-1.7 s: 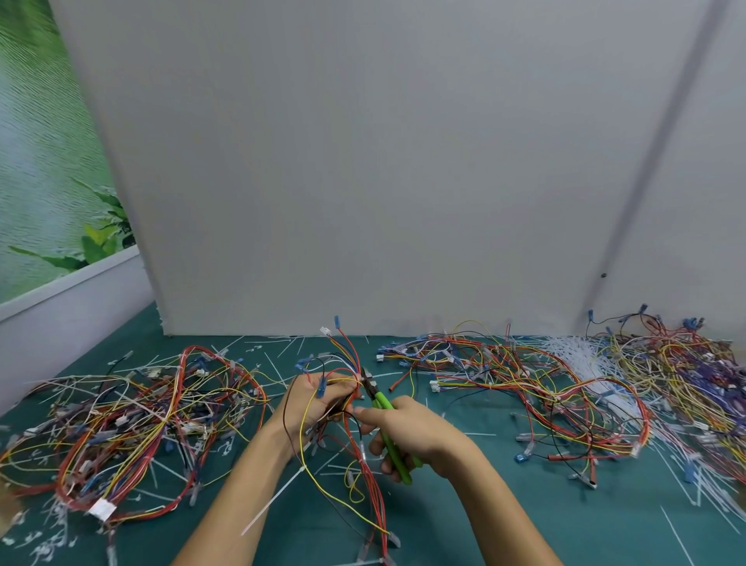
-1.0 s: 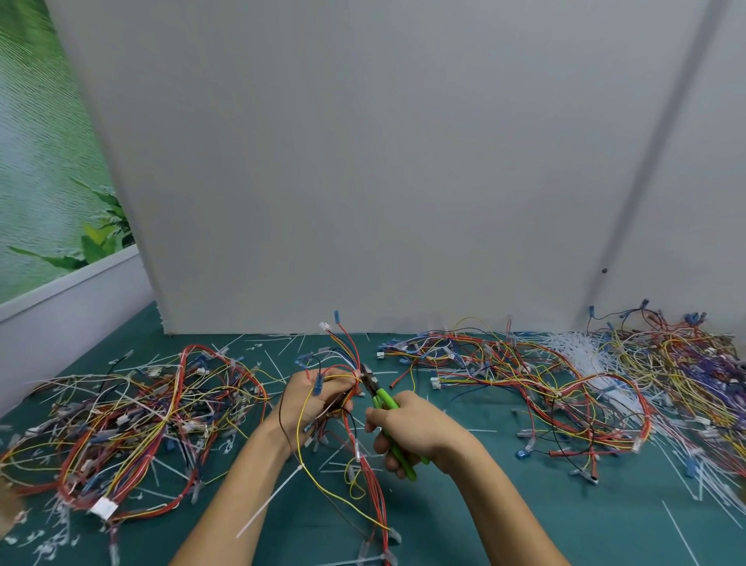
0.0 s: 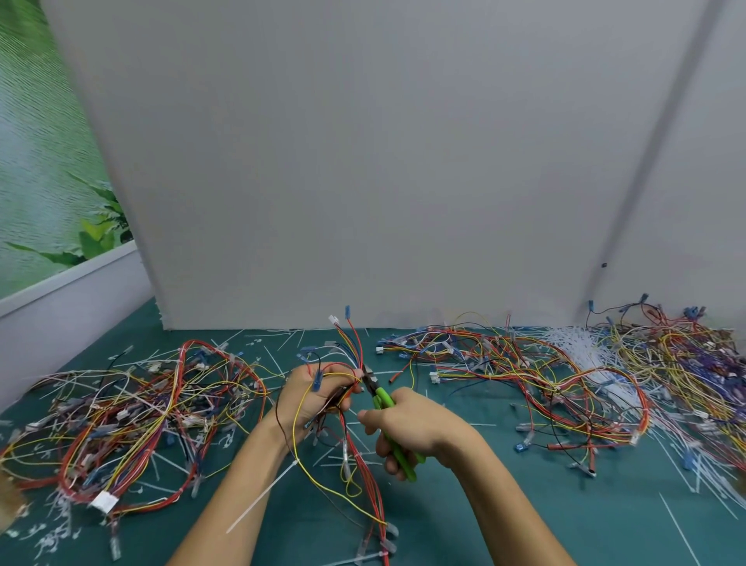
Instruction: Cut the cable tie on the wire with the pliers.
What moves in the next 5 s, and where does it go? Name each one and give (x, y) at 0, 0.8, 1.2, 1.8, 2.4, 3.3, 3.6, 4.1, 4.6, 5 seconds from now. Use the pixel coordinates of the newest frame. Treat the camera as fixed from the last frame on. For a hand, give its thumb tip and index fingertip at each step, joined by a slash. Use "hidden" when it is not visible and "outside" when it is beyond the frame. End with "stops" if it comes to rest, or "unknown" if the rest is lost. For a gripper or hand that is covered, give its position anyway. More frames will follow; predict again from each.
right hand: (362, 414)/(373, 434) (350, 407)/(369, 431) (359, 412)/(373, 433) (347, 401)/(364, 425) (358, 403)/(367, 426) (368, 369)/(363, 405) (366, 370)/(362, 405) (369, 374)/(364, 409) stops

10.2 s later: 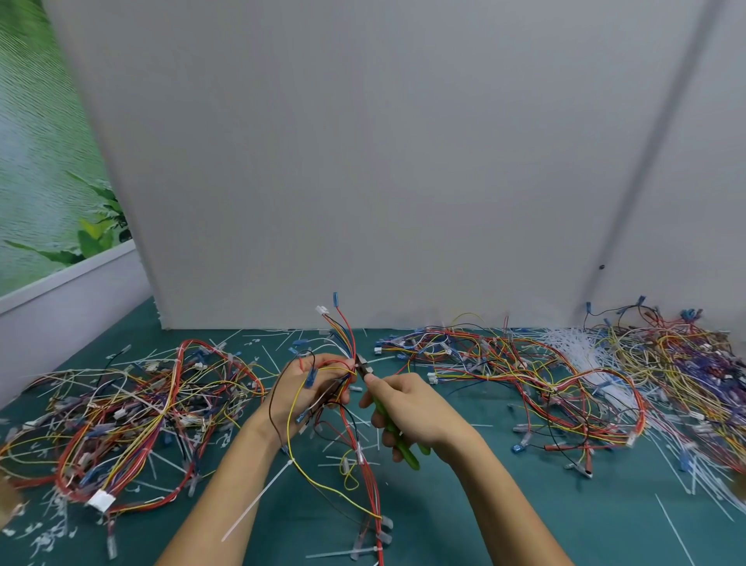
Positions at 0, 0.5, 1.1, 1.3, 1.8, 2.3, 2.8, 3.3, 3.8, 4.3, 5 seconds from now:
green-handled cutting pliers: (382, 408) (381, 409) (383, 410) (383, 411) (383, 411) (387, 414) (386, 411) (389, 417) (398, 403) (387, 409) (385, 406)
multicolored wire harness with cable ties: (338, 396) (340, 395) (341, 396) (343, 397) (342, 396) (344, 398) (345, 398) (353, 406) (350, 399) stops
left hand: (349, 366)/(357, 369) (350, 368)/(359, 366) (352, 368)/(359, 366) (353, 368)/(360, 367) (354, 371)/(359, 369) (356, 374)/(361, 373) (357, 374)/(362, 375) (372, 379)/(370, 385) (363, 370)/(366, 371) (355, 363)/(359, 364) (352, 362)/(357, 360)
right hand: (367, 374)/(364, 408) (367, 372)/(361, 403) (368, 374)/(366, 409) (370, 375)/(367, 408) (368, 377)/(366, 407) (372, 380)/(370, 409) (372, 380)/(370, 410) (369, 379)/(372, 412) (384, 367)/(379, 397) (371, 373)/(368, 405) (371, 373)/(369, 405)

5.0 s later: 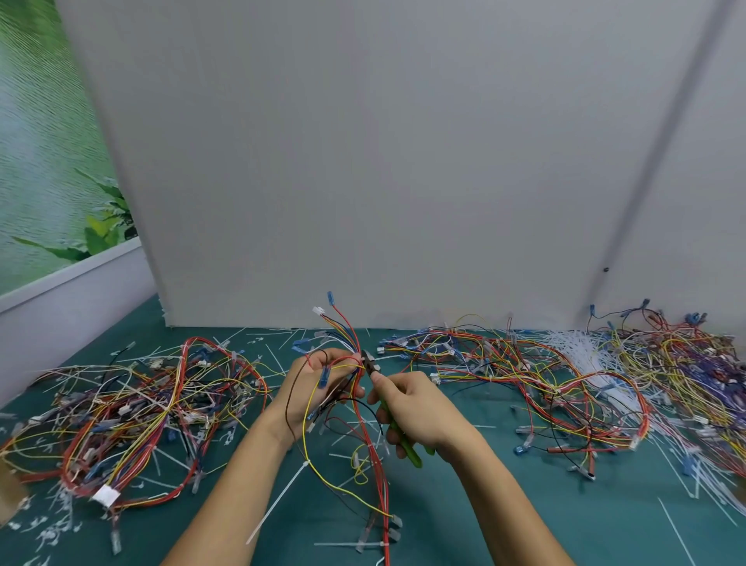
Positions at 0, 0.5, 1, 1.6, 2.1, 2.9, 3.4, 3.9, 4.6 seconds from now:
green-handled cutting pliers: (388, 406) (402, 400) (387, 399) (391, 403) (402, 386) (404, 391) (399, 378) (411, 361) (427, 356)
multicolored wire harness with cable ties: (352, 392) (347, 383) (350, 384) (352, 387) (352, 386) (354, 389) (368, 390) (375, 389) (392, 386)
left hand: (356, 361)/(361, 360) (352, 347)/(358, 355) (354, 346)/(360, 349) (356, 353)/(364, 355) (352, 344)/(362, 350) (356, 354)/(370, 359) (362, 354)/(369, 357) (362, 347)/(375, 356) (373, 370)/(372, 372)
right hand: (375, 372)/(372, 404) (388, 366)/(382, 398) (372, 361)/(364, 389) (375, 366)/(369, 396) (380, 378)/(392, 371) (380, 393)/(391, 366) (381, 351)/(371, 374) (379, 357)/(384, 352) (397, 346)/(398, 347)

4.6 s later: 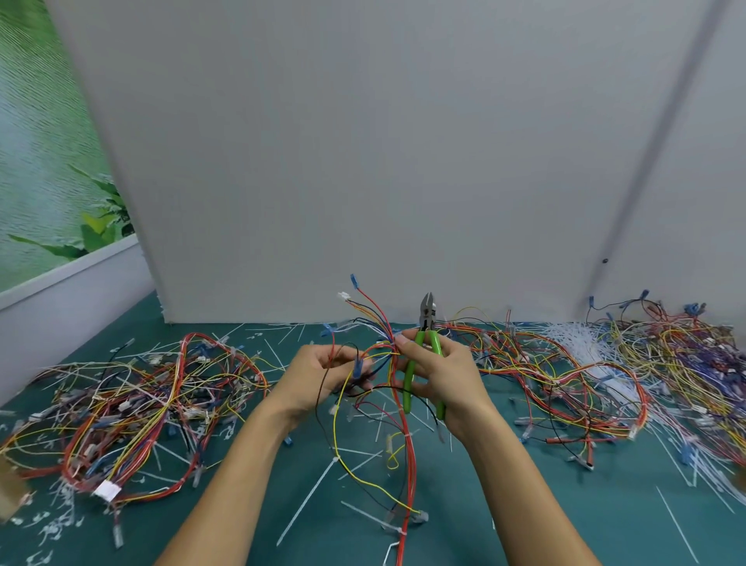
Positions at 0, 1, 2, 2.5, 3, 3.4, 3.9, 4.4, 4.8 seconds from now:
green-handled cutting pliers: (425, 349) (421, 350) (421, 343) (412, 344) (414, 351) (412, 354) (438, 338) (448, 336) (451, 334)
multicolored wire harness with cable ties: (390, 379) (396, 371) (390, 359) (394, 362) (395, 363) (392, 365) (382, 356) (396, 358) (397, 363)
left hand: (371, 363)/(371, 365) (381, 367)/(378, 357) (382, 348)/(377, 343) (389, 359)/(383, 351) (392, 363)/(386, 352) (388, 362)/(382, 355) (379, 349)/(372, 347) (386, 353)/(384, 355) (385, 353)/(391, 360)
right hand: (395, 339)/(396, 340) (387, 348)/(394, 343) (390, 348)/(391, 334) (391, 351)/(384, 344) (391, 359)/(386, 349) (392, 356)/(384, 349) (413, 345)/(414, 333) (422, 338)/(424, 328) (426, 334)/(429, 324)

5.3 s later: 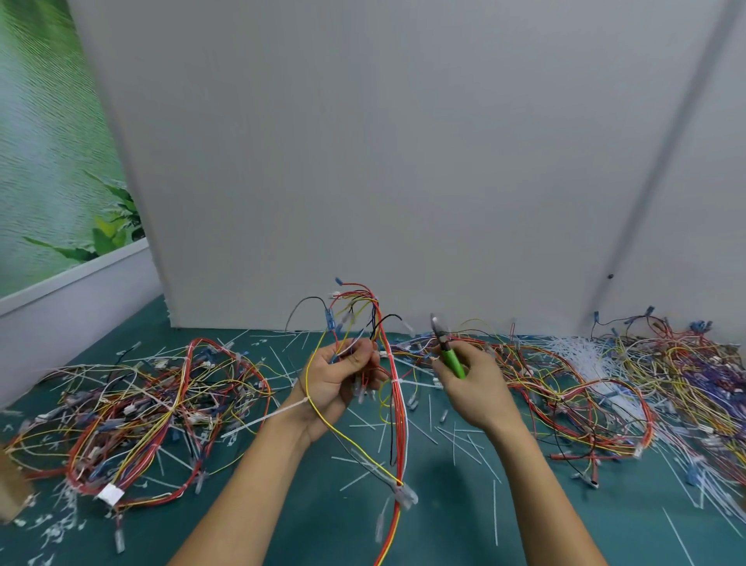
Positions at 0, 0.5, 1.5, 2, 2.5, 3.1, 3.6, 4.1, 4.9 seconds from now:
green-handled cutting pliers: (449, 356) (412, 377) (414, 375) (414, 372) (413, 376) (410, 390) (409, 393) stops
left hand: (369, 348)/(377, 354) (362, 340)/(372, 340) (371, 343)/(379, 341) (377, 349)/(378, 348) (381, 346)/(380, 348) (382, 348)/(378, 352) (386, 349)/(377, 354) (383, 355)/(378, 359) (381, 354)/(376, 358)
right hand: (435, 362)/(433, 355) (402, 381)/(396, 360) (397, 375)/(391, 361) (393, 365)/(393, 383) (392, 371)/(393, 384) (385, 373)/(380, 384) (379, 380)/(381, 396) (379, 388)/(385, 402) (375, 391)/(381, 404)

